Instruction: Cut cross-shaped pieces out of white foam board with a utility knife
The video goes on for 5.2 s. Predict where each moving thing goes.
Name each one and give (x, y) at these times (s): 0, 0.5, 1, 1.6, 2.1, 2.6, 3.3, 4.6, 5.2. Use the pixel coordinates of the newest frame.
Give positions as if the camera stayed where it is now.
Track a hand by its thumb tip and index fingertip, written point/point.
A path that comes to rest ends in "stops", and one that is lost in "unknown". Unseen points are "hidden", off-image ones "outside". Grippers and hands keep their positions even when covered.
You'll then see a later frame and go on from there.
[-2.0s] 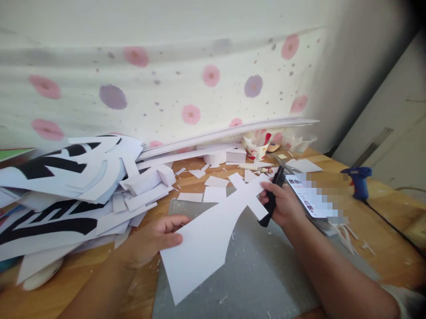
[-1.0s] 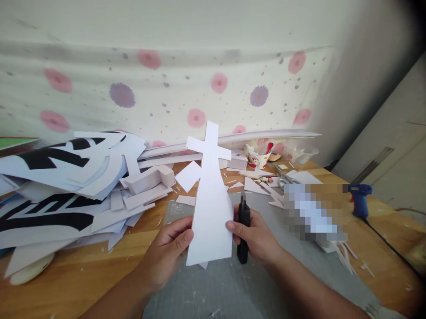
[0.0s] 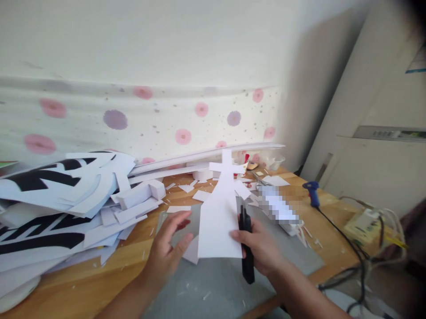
cross-shaped white foam board piece: (220, 211) (225, 243) (266, 244) (278, 265) (227, 252) (224, 245) (219, 238) (216, 227) (216, 227)
black utility knife: (246, 245) (265, 255) (303, 236) (308, 243) (278, 230) (269, 232) hidden (254, 253) (252, 252)
triangular white foam scrap: (192, 252) (194, 235) (195, 225) (187, 208) (181, 197) stops
rectangular white foam scrap: (178, 209) (178, 209) (178, 209) (186, 184) stops
left hand: (190, 231)/(192, 214) (211, 247)/(212, 238) (204, 259)/(213, 247) (199, 200)/(199, 193) (219, 265)/(227, 237) (218, 256)/(218, 240) (212, 253)/(213, 238) (210, 257)/(221, 244) (210, 257)/(221, 244)
right hand: (227, 231)/(235, 232) (242, 248)/(239, 236) (286, 238)/(284, 235) (296, 253)/(293, 248) (260, 224)/(259, 215) (267, 231)/(263, 215) unknown

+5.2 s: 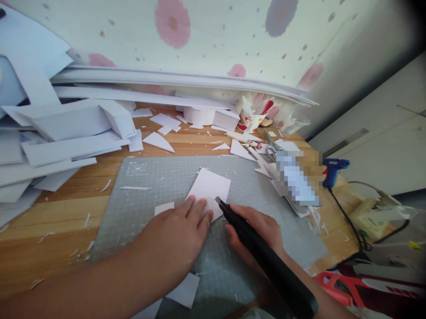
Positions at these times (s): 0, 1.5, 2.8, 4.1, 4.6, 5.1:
cross-shaped white foam board piece: (206, 193) (207, 195) (206, 194) (207, 195) (206, 202) (213, 223)
black utility knife: (265, 253) (263, 272) (261, 262) (264, 297) (317, 297) (317, 276)
left hand: (193, 232)/(209, 214) (192, 229)/(209, 212) (195, 228)/(208, 213) (197, 228)/(207, 214) (193, 231)/(196, 215) (194, 217)/(205, 215)
right hand: (231, 226)/(229, 210) (233, 236)/(226, 219) (230, 228)/(225, 212) (238, 256)/(231, 239) (270, 253)/(275, 235) (271, 250)/(272, 223)

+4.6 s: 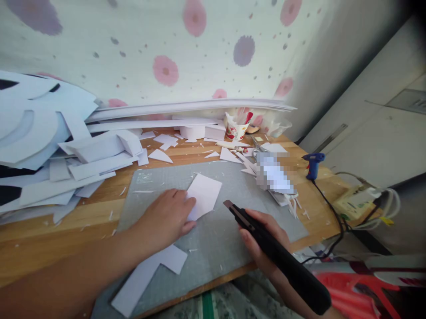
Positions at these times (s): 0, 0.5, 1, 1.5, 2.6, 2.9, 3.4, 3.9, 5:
cross-shaped white foam board piece: (199, 198) (205, 214) (204, 206) (202, 203) (204, 202) (204, 202) (207, 205) (206, 205) (205, 214)
black utility knife: (274, 253) (279, 240) (252, 241) (242, 240) (240, 247) (240, 255) (242, 271) (241, 291) (264, 231)
left hand: (190, 222)/(191, 209) (189, 210)/(199, 209) (194, 217)/(200, 211) (193, 224)/(202, 215) (197, 225)/(202, 216) (197, 224)/(201, 216) (198, 224)/(199, 218) (197, 224)/(199, 219) (188, 224)/(199, 213)
right hand: (244, 228)/(246, 213) (245, 226)/(248, 207) (225, 221)/(221, 207) (218, 224)/(214, 209) (217, 228)/(211, 212) (217, 233)/(210, 216) (219, 244)/(211, 226) (220, 255)/(211, 237) (232, 220)/(233, 207)

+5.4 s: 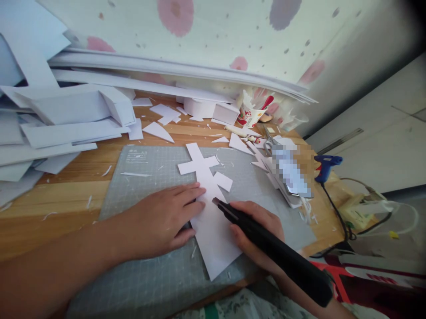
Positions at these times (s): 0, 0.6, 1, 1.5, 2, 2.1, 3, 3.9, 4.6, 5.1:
black utility knife: (272, 247) (269, 250) (269, 255) (277, 273) (291, 295) (295, 301) outside (271, 252) (269, 251) (271, 264)
left hand: (191, 227)/(203, 208) (192, 215)/(207, 204) (198, 218)/(206, 205) (199, 219)/(210, 204) (199, 219)/(210, 205) (198, 219)/(209, 204) (196, 216)/(208, 203) (199, 228)/(206, 200) stops
right hand: (234, 224)/(228, 208) (233, 227)/(227, 209) (233, 230)/(227, 212) (238, 241)/(231, 223) (245, 257)/(238, 233) (248, 261)/(240, 236) (278, 308)/(267, 286) (235, 229)/(230, 212) (234, 229)/(227, 211) (235, 235)/(227, 218)

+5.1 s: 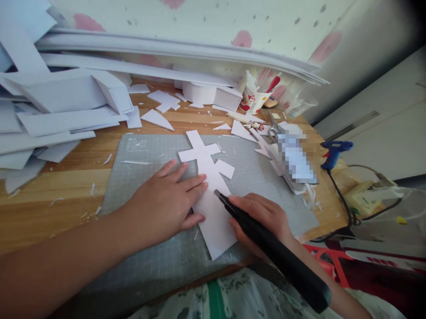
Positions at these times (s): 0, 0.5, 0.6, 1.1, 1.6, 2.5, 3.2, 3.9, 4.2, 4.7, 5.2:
cross-shaped white foam board piece: (211, 197) (211, 193) (211, 194) (212, 192) (213, 192) (212, 186) (206, 177) stops
black utility knife: (270, 246) (289, 286) (296, 298) outside outside outside (288, 215) (281, 208) (280, 209) (282, 211) (286, 209)
left hand: (200, 214)/(205, 187) (199, 214)/(206, 185) (199, 213)/(206, 185) (198, 211)/(205, 183) (199, 210)/(206, 184) (209, 244)/(211, 193) (201, 239)/(213, 199) (200, 241)/(214, 209) (200, 240)/(215, 209) stops
right hand: (235, 219)/(227, 203) (247, 247)/(239, 225) (250, 254)/(243, 231) (263, 285)/(259, 262) (263, 284)/(269, 272) (262, 298)/(263, 280) (277, 234)/(257, 204) (243, 224)/(243, 214) (243, 226)/(241, 217) (246, 225)/(244, 220) (253, 222)/(248, 217)

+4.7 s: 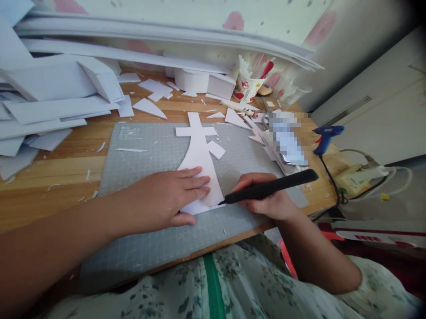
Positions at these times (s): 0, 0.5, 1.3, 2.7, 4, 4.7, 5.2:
cross-shaped white foam board piece: (200, 162) (200, 162) (201, 162) (199, 163) (201, 164) (199, 159) (197, 145)
black utility knife: (270, 187) (275, 186) (278, 187) (269, 190) (294, 185) (257, 202) (242, 190)
left hand: (194, 221)/(208, 191) (192, 219)/(208, 191) (192, 216)/(207, 190) (192, 219)/(208, 191) (190, 215)/(198, 172) (180, 195)/(185, 167) (178, 179)/(182, 149)
right hand: (237, 202)/(235, 198) (244, 201)/(240, 196) (243, 200)/(244, 191) (235, 204)/(234, 199) (269, 192)/(265, 184) (256, 180)/(244, 175) (239, 174)/(230, 157)

